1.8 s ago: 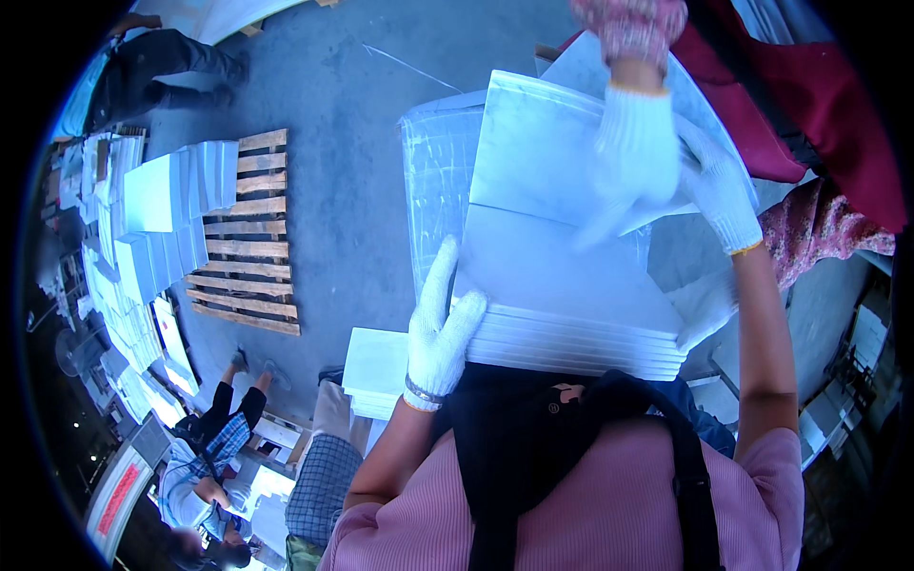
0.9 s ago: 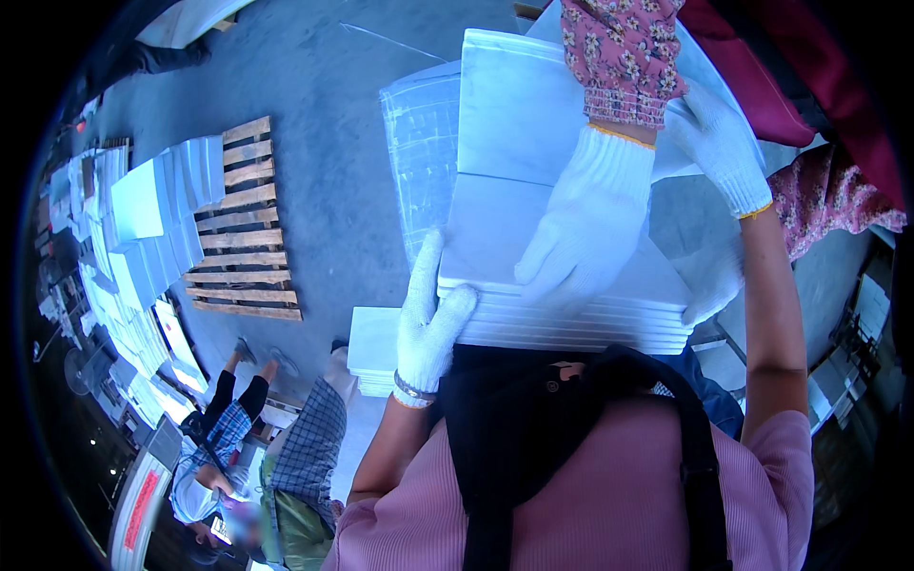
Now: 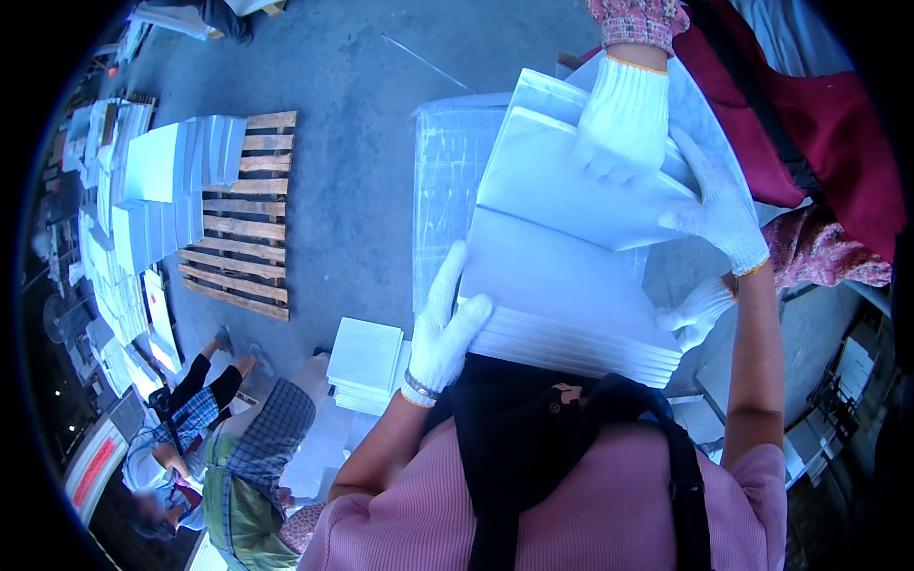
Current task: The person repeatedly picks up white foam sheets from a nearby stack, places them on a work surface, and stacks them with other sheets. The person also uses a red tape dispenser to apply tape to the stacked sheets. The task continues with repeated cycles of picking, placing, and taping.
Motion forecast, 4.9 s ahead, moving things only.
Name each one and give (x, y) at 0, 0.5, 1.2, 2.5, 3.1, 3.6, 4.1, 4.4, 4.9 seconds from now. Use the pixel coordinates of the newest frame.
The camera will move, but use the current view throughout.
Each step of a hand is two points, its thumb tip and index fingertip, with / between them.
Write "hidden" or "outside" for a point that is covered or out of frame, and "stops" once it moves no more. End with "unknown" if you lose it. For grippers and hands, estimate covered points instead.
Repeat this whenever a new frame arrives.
stack of white sheets: (568, 160) (568, 160) (571, 157) (580, 162) (577, 161) (586, 169) (578, 170) (579, 174) (592, 169)
left hand: (483, 302)/(453, 252) (487, 316)/(456, 254) (483, 326)/(452, 259) (471, 295)/(455, 253) (467, 301)/(453, 258) (475, 313)/(475, 279) (474, 311)/(456, 268) (471, 313)/(457, 269) (488, 314)/(494, 289)
right hand: (663, 218)/(677, 133) (669, 191)/(673, 126) (678, 166)/(688, 134) (674, 174)/(675, 144) (672, 170)/(678, 154) (664, 175)/(665, 131) (661, 173)/(668, 128) (664, 171)/(670, 129) (654, 157)/(664, 122)

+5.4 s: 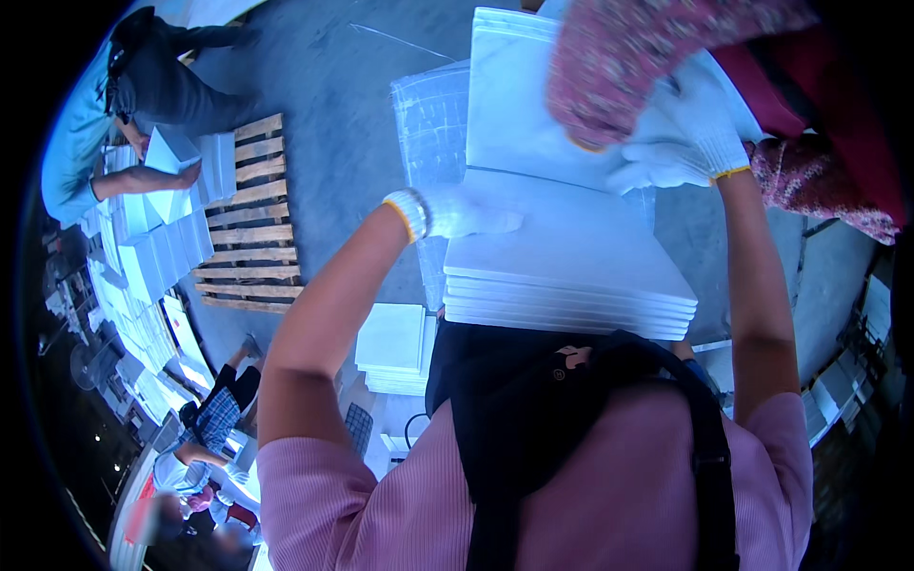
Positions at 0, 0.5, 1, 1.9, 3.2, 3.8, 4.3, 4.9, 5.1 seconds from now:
stack of white sheets: (540, 103) (572, 102) (569, 106) (563, 105) (564, 111) (561, 108) (554, 114) (566, 122) (565, 116)
left hand: (519, 220)/(524, 213) (532, 189)/(524, 137) (488, 292)/(491, 219) (480, 270)/(463, 230) (526, 100)/(476, 56) (435, 178)/(434, 154) (486, 268)/(465, 218) (490, 266)/(465, 226) (491, 266)/(465, 226)
right hand: (654, 92)/(656, 66) (638, 88)/(647, 60) (654, 97)/(665, 64) (671, 103)/(673, 91) (637, 77)/(609, 83) (674, 86)/(649, 71) (631, 60)/(594, 72) (657, 93)/(667, 69) (652, 89)/(658, 65)

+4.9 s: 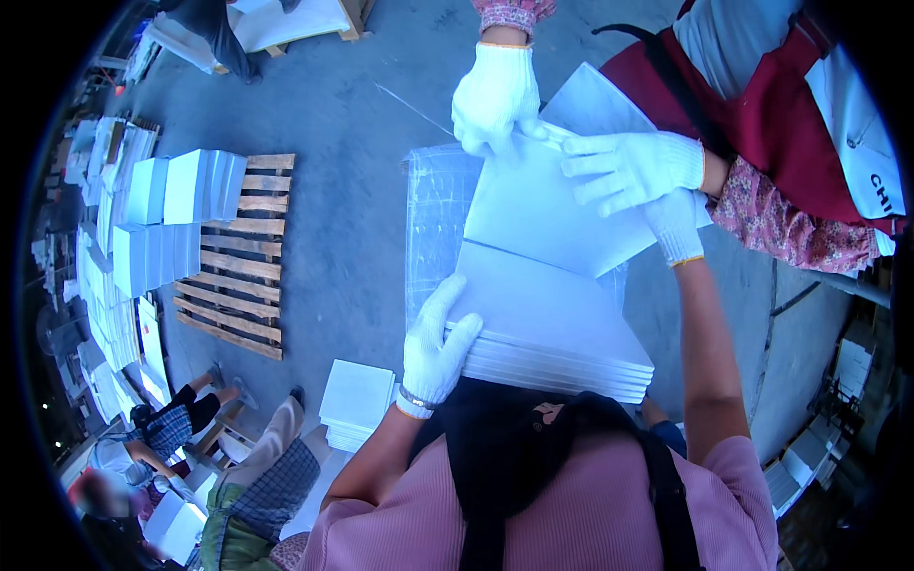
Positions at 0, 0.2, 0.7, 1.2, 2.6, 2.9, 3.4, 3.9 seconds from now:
stack of white sheets: (547, 325) (547, 322) (548, 325) (546, 331) (582, 369) (582, 369) (567, 347) (544, 371)
stack of white sheets: (550, 207) (550, 201) (551, 200) (555, 173) (556, 206) (549, 182) (563, 217) (515, 196)
single white sheet: hidden (551, 208) (551, 208) (551, 208) (570, 309) (574, 272) (563, 296) (551, 324)
left hand: (474, 322)/(456, 285) (475, 322)/(456, 285) (474, 323)/(456, 287) (475, 319)/(457, 283) (561, 337)/(539, 313) (569, 285)/(568, 257) (519, 331)/(517, 287) (465, 325)/(445, 289)
right hand: (630, 183)/(642, 161) (627, 179)/(634, 158) (630, 191)/(642, 175) (623, 216)/(636, 185) (626, 204)/(637, 191) (632, 203)/(638, 184) (633, 219)/(636, 190) (633, 220)/(639, 194)

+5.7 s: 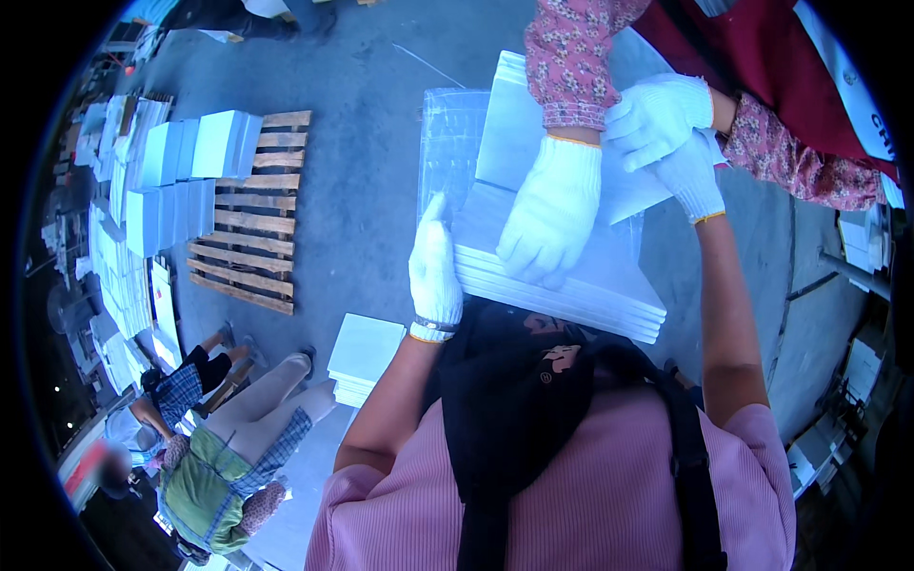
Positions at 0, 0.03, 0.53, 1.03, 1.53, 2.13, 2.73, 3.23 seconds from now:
stack of white sheets: (564, 285) (566, 287) (556, 284) (551, 273) (548, 274) (563, 289) (548, 272) (545, 272)
stack of white sheets: (521, 131) (520, 132) (525, 130) (519, 102) (562, 153) (528, 136) (522, 103) (559, 164)

